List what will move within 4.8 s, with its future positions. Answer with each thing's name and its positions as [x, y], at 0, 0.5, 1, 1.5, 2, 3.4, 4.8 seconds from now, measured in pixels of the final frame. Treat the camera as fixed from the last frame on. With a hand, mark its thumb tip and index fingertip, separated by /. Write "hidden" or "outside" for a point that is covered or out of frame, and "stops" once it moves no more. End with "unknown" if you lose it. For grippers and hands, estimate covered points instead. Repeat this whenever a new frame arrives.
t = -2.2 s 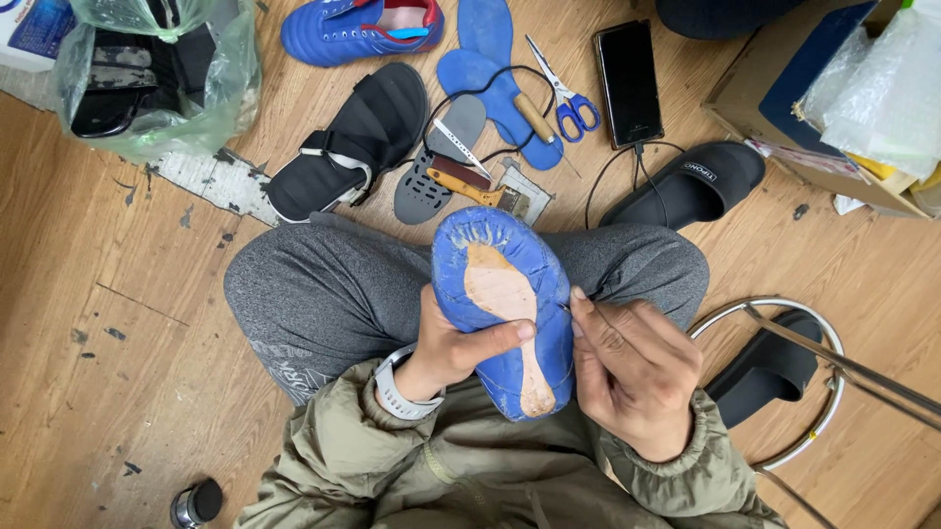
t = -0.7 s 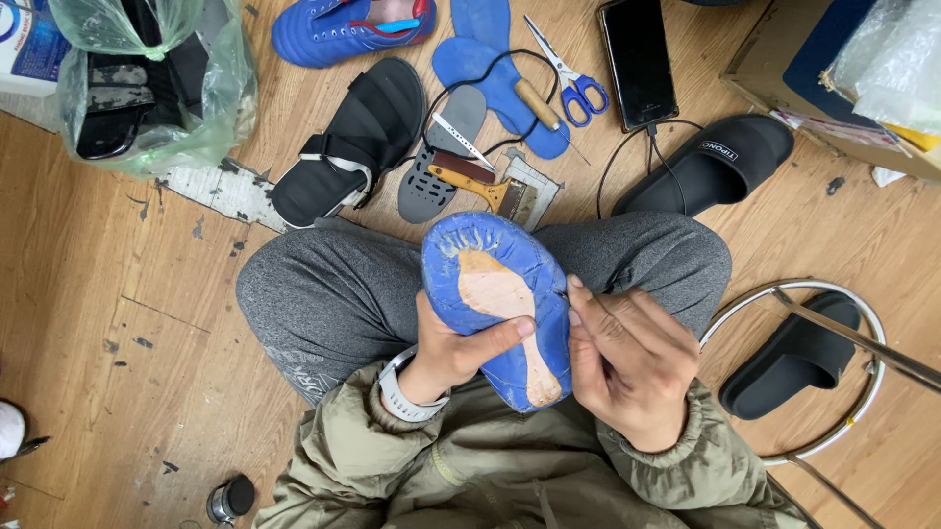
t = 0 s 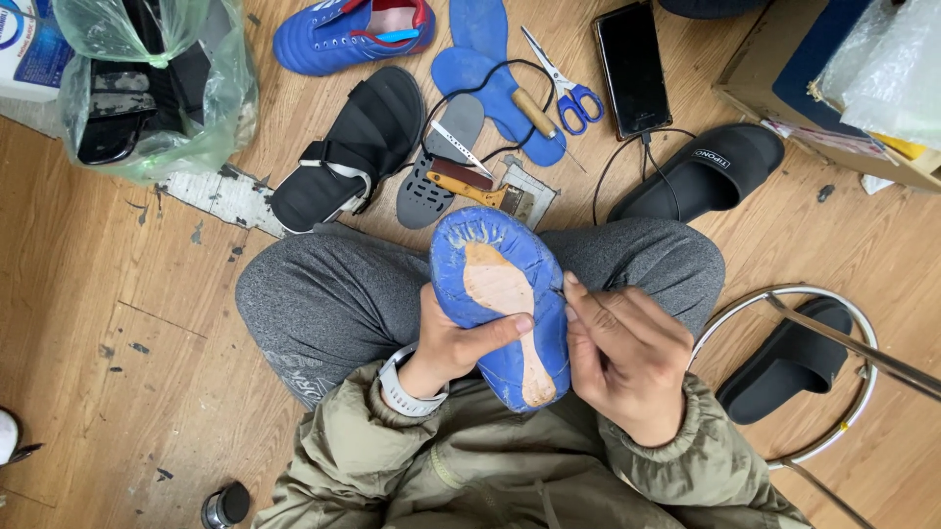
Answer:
blue shoe without outsole: [501, 306] [498, 304] [498, 305] [501, 308] [498, 304] [510, 317] [495, 356]
wooden-handled tool with long metal blade: hidden hidden hidden hidden hidden [586, 277] [663, 236]
left hand: [522, 329]/[517, 286] [525, 327]/[515, 306] [525, 328]/[516, 304] [525, 330]/[516, 301] [523, 324]/[511, 295] [530, 344]/[520, 313] [497, 381]/[510, 343]
right hand: [574, 310]/[569, 280] [577, 297]/[557, 279] [579, 303]/[556, 282] [575, 306]/[556, 285] [572, 303]/[553, 283] [592, 285]/[576, 268] [581, 323]/[572, 317]

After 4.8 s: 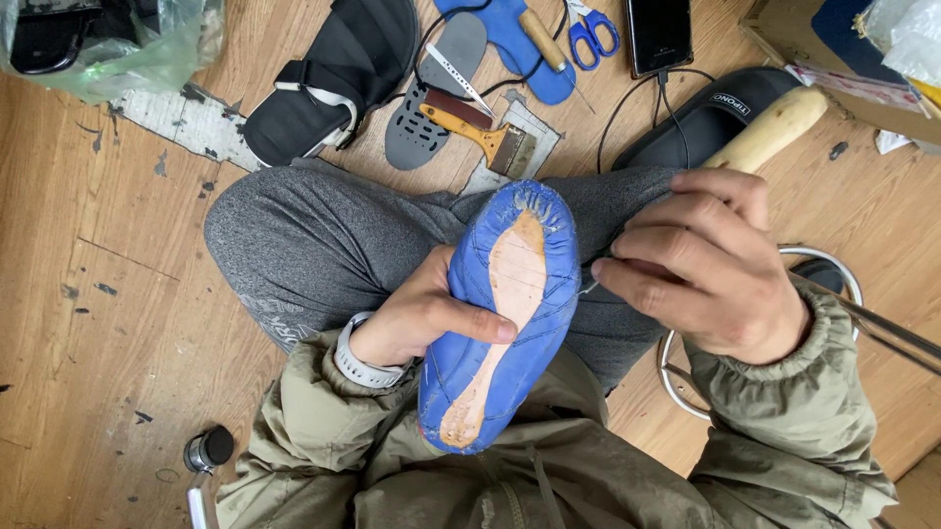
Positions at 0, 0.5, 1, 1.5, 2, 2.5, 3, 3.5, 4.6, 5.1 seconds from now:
blue shoe without outsole: [503, 312] [503, 311] [504, 317] [503, 336] [501, 339] [500, 339] [504, 328] [507, 315] [508, 295] [508, 294]
wooden-handled tool with long metal blade: [713, 176] [703, 188] [697, 192] [685, 241] [672, 258] [687, 252] [697, 267] [786, 233] [806, 220] [818, 203]
left hand: [505, 338]/[519, 298] [505, 335]/[522, 295] [508, 344]/[521, 302] [513, 356]/[514, 320] [507, 360]/[513, 325] [504, 360]/[513, 320] [508, 352]/[518, 311] [509, 335]/[520, 292] [508, 320]/[521, 280] [513, 317]/[526, 279]
right hand: [606, 276]/[596, 269] [596, 283]/[587, 278] [579, 281]/[575, 285] [579, 309]/[571, 304] [576, 316]/[568, 320] [584, 310]/[579, 316] [589, 325]/[584, 332] [637, 302]/[626, 293] [623, 288]/[623, 291] [629, 265]/[634, 268]

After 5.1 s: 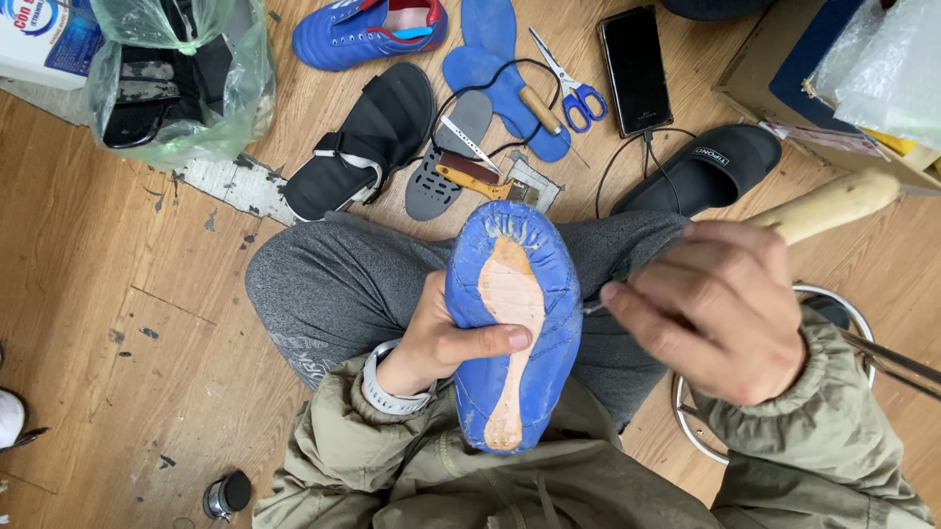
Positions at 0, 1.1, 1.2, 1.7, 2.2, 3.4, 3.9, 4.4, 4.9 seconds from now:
blue shoe without outsole: [512, 322] [504, 323] [508, 321] [489, 282] [486, 268] [505, 304] [505, 305] [508, 292] [501, 238]
wooden-handled tool with long metal blade: [753, 235] [722, 237] [705, 245] [603, 328] [593, 358] [595, 299] [594, 297] [591, 305] [578, 316]
left hand: [517, 341]/[527, 308] [511, 341]/[517, 305] [516, 339]/[522, 307] [508, 283]/[494, 265] [415, 227]/[472, 223] [458, 245]/[502, 277] [461, 246]/[502, 284] [459, 234]/[500, 273] [432, 198]/[488, 216]
right hand: [611, 291]/[614, 293] [619, 293]/[610, 278] [592, 297]/[592, 292] [622, 300]/[620, 304] [613, 346]/[569, 331] [585, 301]/[596, 303] [582, 300]/[591, 299] [584, 309]/[587, 305] [574, 320]/[579, 312]

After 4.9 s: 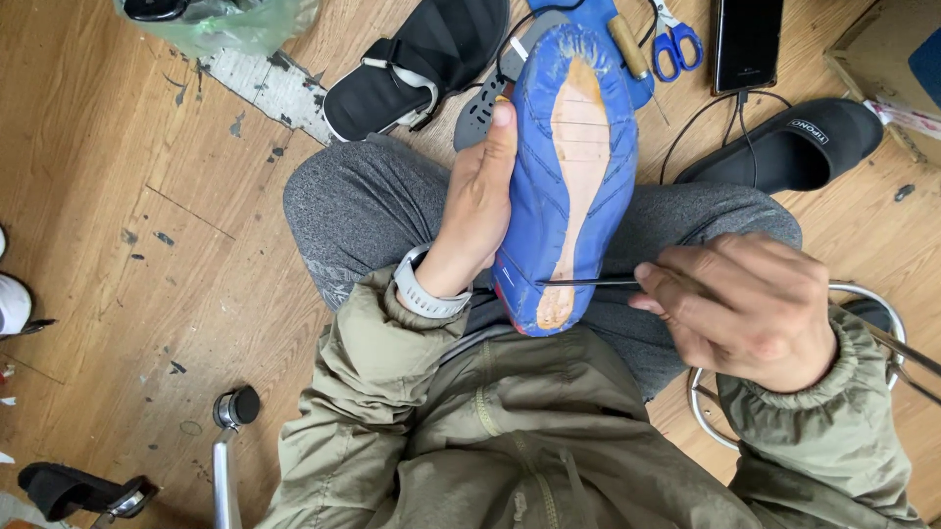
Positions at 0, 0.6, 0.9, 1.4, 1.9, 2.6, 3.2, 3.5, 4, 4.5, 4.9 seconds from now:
blue shoe without outsole: [570, 179] [569, 163] [562, 158] [536, 142] [514, 133] [492, 133] [489, 141] [488, 141] [484, 135] [490, 135] [477, 114]
wooden-handled tool with long metal blade: [647, 281] [639, 281] [639, 289] [660, 284] [689, 270] [665, 288] [660, 294] [656, 295] [617, 300] [630, 261] [624, 243]
left hand: [501, 120]/[554, 152] [498, 102]/[551, 133] [487, 95]/[544, 89] [437, 86]/[509, 89] [409, 87]/[478, 65] [388, 87]/[454, 61] [395, 84]/[444, 66] [389, 81]/[434, 61] [388, 83]/[427, 67] [400, 123]/[427, 69] [536, 219]/[472, 153]
right hand: [640, 285]/[648, 277] [635, 281]/[642, 279] [631, 290]/[638, 283] [647, 285]/[666, 286] [679, 260]/[700, 272] [645, 289]/[670, 292] [644, 297]/[663, 287] [642, 295]/[659, 292] [615, 303]/[614, 293] [566, 270]/[581, 190] [566, 242]/[590, 167]

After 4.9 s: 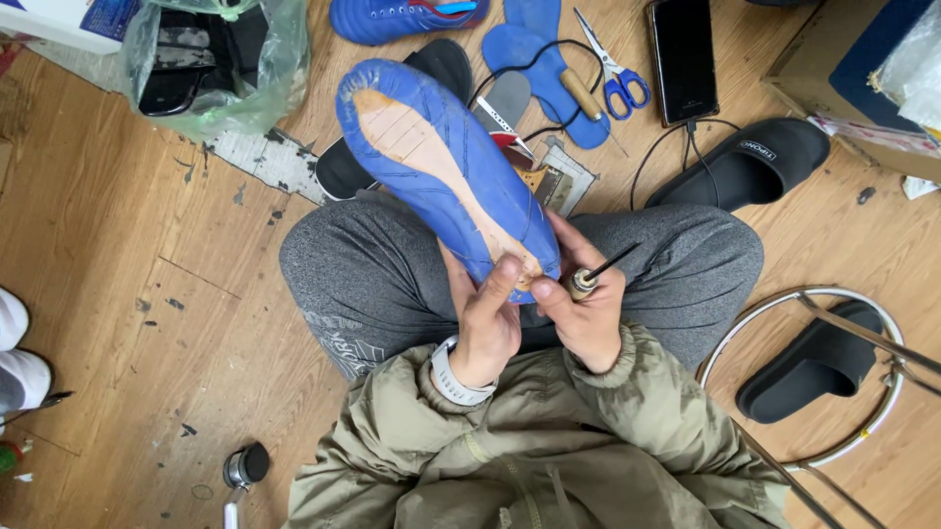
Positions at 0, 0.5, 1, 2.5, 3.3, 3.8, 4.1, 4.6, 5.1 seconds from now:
blue shoe without outsole: [448, 176] [420, 164] [412, 169] [399, 176] [399, 181] stops
wooden-handled tool with long metal blade: [587, 278] [582, 280] [552, 294] [553, 290] stops
left hand: [509, 262]/[450, 207] [499, 273]/[439, 208] [491, 281]/[434, 224] [499, 277]/[430, 238] [502, 275]/[427, 242] [505, 275]/[429, 237] [507, 268]/[428, 233] [509, 272]/[439, 230] [508, 265]/[430, 233]
right hand: [534, 281]/[552, 212] [588, 281]/[563, 266] [563, 304]/[540, 276] [558, 298]/[548, 275] [553, 296]/[542, 276] [559, 289]/[547, 273] stops

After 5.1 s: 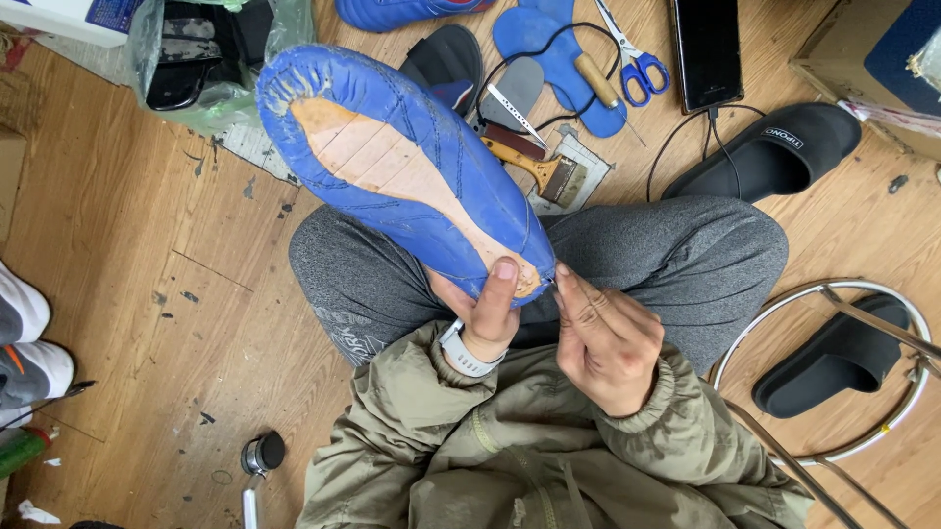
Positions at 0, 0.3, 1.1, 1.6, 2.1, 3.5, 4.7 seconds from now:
blue shoe without outsole: [407, 173] [411, 164] [425, 155] [438, 149] [527, 155] stops
wooden-handled tool with long metal blade: [557, 287] [557, 292] [557, 296] [559, 294] [674, 257] [685, 270] [677, 271]
left hand: [514, 262]/[432, 229] [523, 263]/[442, 228] [500, 275]/[458, 212] [491, 255]/[463, 202] [516, 247]/[515, 202] [525, 261]/[520, 210] [519, 263]/[517, 201]
right hand: [567, 292]/[552, 274] [565, 292]/[552, 273] [566, 303]/[564, 282] [566, 300]/[548, 283] [615, 276]/[571, 280] [626, 280]/[571, 289] [615, 308]/[576, 292]

